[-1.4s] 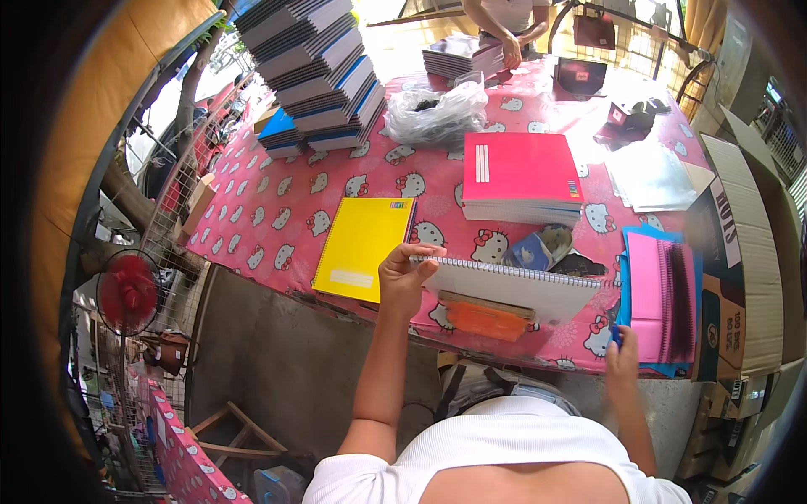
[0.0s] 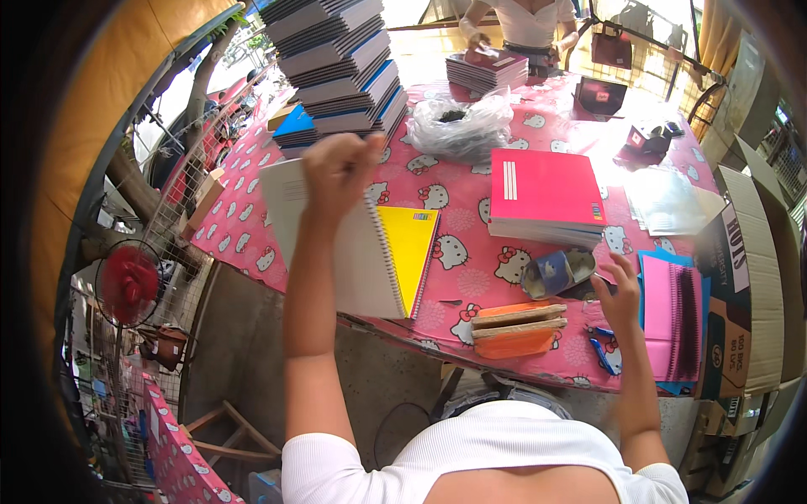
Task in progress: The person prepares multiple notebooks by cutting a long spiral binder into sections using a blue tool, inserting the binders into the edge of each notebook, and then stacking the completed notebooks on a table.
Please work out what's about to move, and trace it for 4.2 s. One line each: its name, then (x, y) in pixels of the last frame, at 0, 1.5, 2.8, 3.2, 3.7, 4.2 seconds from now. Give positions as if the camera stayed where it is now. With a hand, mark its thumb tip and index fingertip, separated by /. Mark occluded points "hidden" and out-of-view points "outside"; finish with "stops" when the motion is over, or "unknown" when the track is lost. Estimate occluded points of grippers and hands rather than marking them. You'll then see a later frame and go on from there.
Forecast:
white spiral notebook: (340, 246) (386, 261) stops
pink notebook: (546, 186) (534, 303) (518, 317) (513, 316) (507, 318) (504, 322)
black spiral coil: hidden hidden (643, 314) (646, 313) (647, 311) (622, 327)
left hand: (375, 148)/(360, 167) (471, 321)/(457, 295) (591, 316)/(592, 305) (593, 315)/(587, 297) (575, 319)/(577, 305) (571, 335)/(574, 323)
right hand: (592, 281)/(601, 267) (575, 312)/(576, 303) (616, 315)/(614, 300) (616, 313)/(613, 303) (605, 317)/(611, 300) (598, 333)/(597, 321)

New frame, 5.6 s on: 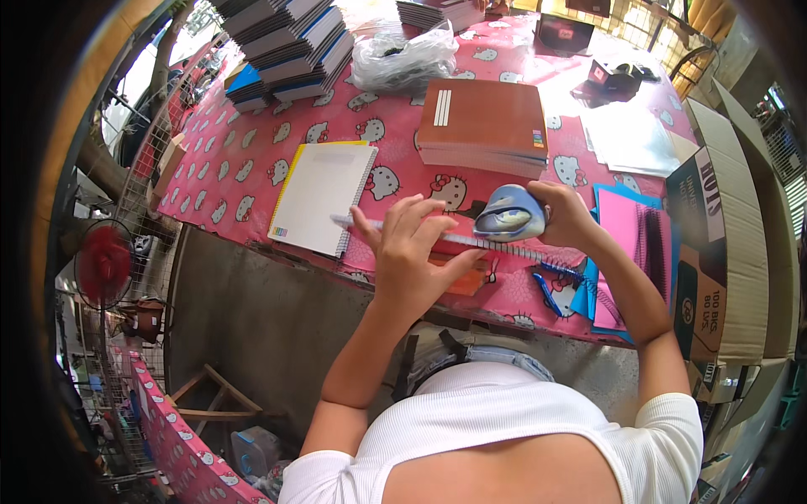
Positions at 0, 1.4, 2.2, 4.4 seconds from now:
pink notebook: (422, 246) (440, 240) (442, 238) (326, 197)
blue slipper: (509, 215) (442, 164) (473, 199) (478, 195)
black spiral coil: (536, 257) (478, 229) (448, 222) (372, 208)
left hand: (473, 253)/(449, 228) (386, 229)/(351, 206) (352, 217)/(350, 203) (263, 230)/(274, 227)
right hand: (530, 228)/(526, 203) (450, 209)/(428, 179) (511, 219)/(512, 194) (370, 126)/(371, 139)

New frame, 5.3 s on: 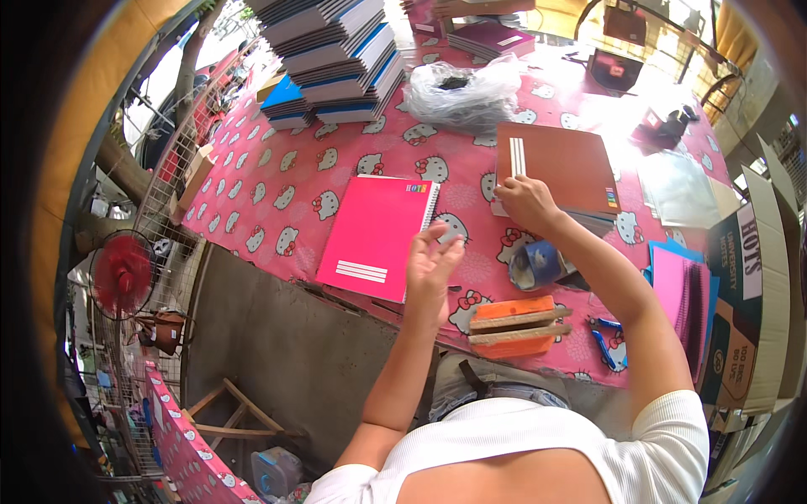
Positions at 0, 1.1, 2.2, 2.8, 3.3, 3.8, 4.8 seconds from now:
brown notebook: (556, 168) (507, 315) (526, 311) stops
black spiral coil: hidden hidden (639, 325) (650, 319) (645, 320) (643, 323) (651, 344)
left hand: (454, 243)/(445, 226) (473, 328)/(416, 302) (595, 317)/(592, 305) (595, 324)/(595, 311) (595, 324)/(594, 313) (593, 330)/(593, 318) (587, 324)/(591, 313)
right hand: (505, 200)/(500, 196) (564, 321)/(563, 307) (622, 326)/(628, 309) (621, 319)/(628, 305) (612, 329)/(614, 317) (615, 335)/(612, 320) (613, 330)/(621, 317)

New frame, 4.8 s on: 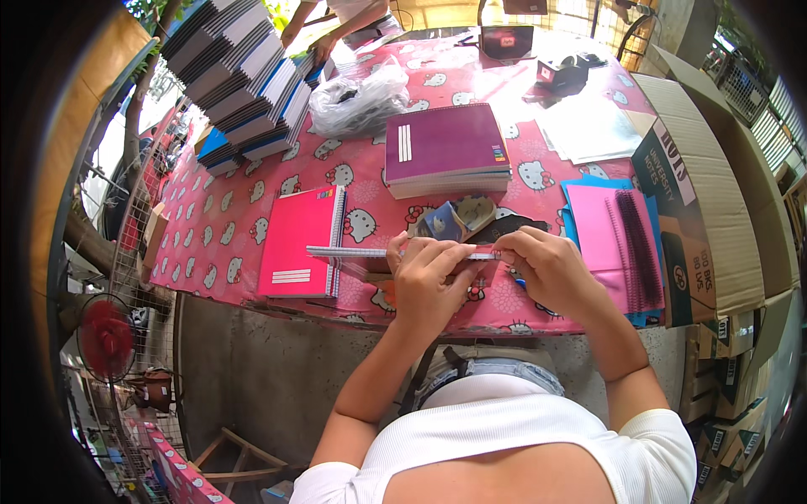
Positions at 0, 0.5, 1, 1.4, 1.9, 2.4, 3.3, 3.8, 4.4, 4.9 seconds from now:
brown notebook: (397, 262) (396, 263) (396, 263) (394, 282) (399, 266) (405, 263) (415, 263) (429, 259) stops
blue slipper: (453, 219) (453, 219) (453, 219) (453, 219) (525, 185) (519, 208) (441, 221) (380, 228) (359, 219) (436, 217)
black spiral coil: (555, 265) (557, 258) (555, 262) (533, 271) (535, 268) (538, 251) (502, 260) (461, 244) (426, 245) (425, 243)
left hand: (477, 264)/(473, 250) (477, 263)/(474, 242) (477, 263)/(473, 250) (478, 286)/(464, 264) (470, 265)/(448, 250) (468, 258)/(438, 236) (412, 260)/(385, 247) (379, 254)/(349, 238) (342, 252)/(322, 233) (330, 246)/(330, 239)
right hand: (503, 261)/(506, 246) (518, 259)/(507, 240) (508, 262)/(505, 247) (474, 264)/(495, 266) (494, 220)/(491, 194) (507, 237)/(492, 203) (458, 235)/(435, 204) (420, 241)/(393, 204) (398, 224)/(371, 197) (481, 227)/(480, 200)

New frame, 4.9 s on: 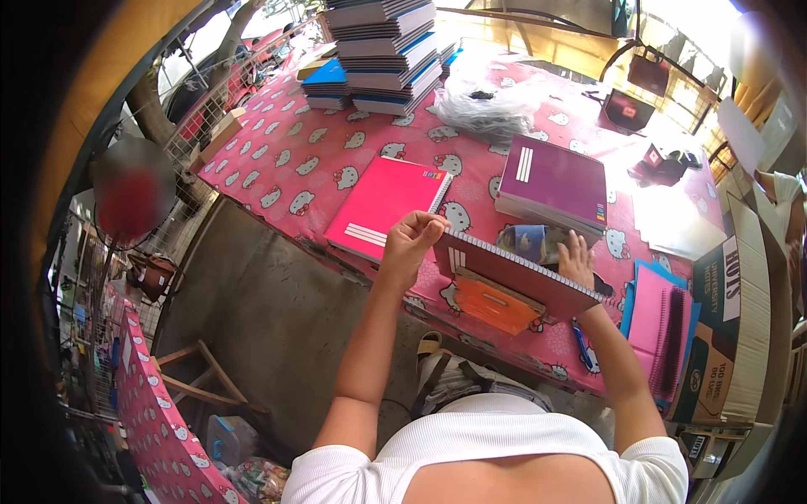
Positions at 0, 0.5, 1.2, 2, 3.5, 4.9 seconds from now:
brown notebook: (514, 275) (560, 273) (580, 268) (386, 205) stops
purple notebook: (555, 179) (555, 179) (555, 179) (560, 183) (566, 186) (569, 189)
orange notebook: hidden hidden hidden hidden (490, 117) (516, 271)
blue cutting pliers: (584, 346) (586, 363) (564, 322) (587, 339) stops
black spiral coil: (527, 263) (550, 249) (571, 249) (424, 234) hidden (422, 217)
left hand: (439, 226)/(439, 219) (500, 229)/(490, 222) (511, 225)/(507, 215) (436, 181)/(434, 169) (478, 94)/(473, 101) (537, 281)/(519, 238)
right hand: (556, 269)/(567, 245) (575, 370)/(591, 348) (563, 329)/(565, 308) (604, 212)/(616, 212) (604, 206)/(611, 203) (555, 323)/(562, 307)

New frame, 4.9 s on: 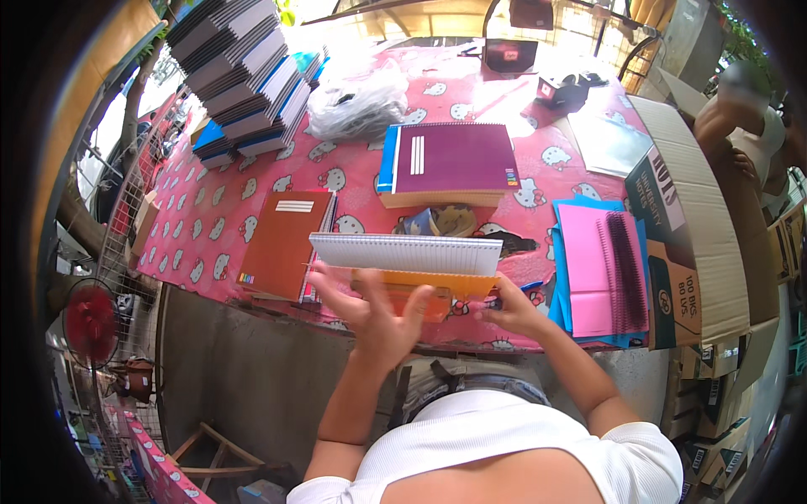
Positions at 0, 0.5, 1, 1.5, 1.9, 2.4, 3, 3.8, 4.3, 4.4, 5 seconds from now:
orange notebook: (406, 267) (399, 266) (396, 272) (396, 270) (392, 273) (388, 286) (394, 276) (416, 277) (416, 278) (418, 276) (411, 272)
blue slipper: (434, 223) (434, 223) (434, 223) (434, 223) (434, 223) (434, 223) (554, 244) (515, 202) (432, 225) (429, 207) (379, 216)
black spiral coil: hidden (541, 251) (541, 271) (543, 276) (552, 284) (523, 290) (535, 278) (526, 270) (480, 261) (471, 255) (440, 254)
left hand: (418, 274)/(364, 246) (474, 265)/(469, 251) (479, 273)/(473, 264) (479, 279)/(474, 266) (471, 283)/(469, 267) (470, 299)/(467, 281) (466, 281)/(455, 272) (416, 276)/(396, 259) (398, 266)/(371, 252) (388, 267)/(359, 254) (343, 255)/(302, 232)
right hand: (482, 298)/(483, 280) (546, 261)/(543, 235) (514, 274)/(513, 254) (505, 281)/(502, 271) (502, 279)/(501, 261) (511, 266)/(498, 257) (507, 256)/(498, 232) (485, 255)/(469, 229) (442, 244)/(425, 216) (441, 242)/(421, 213) (403, 232)/(382, 208)

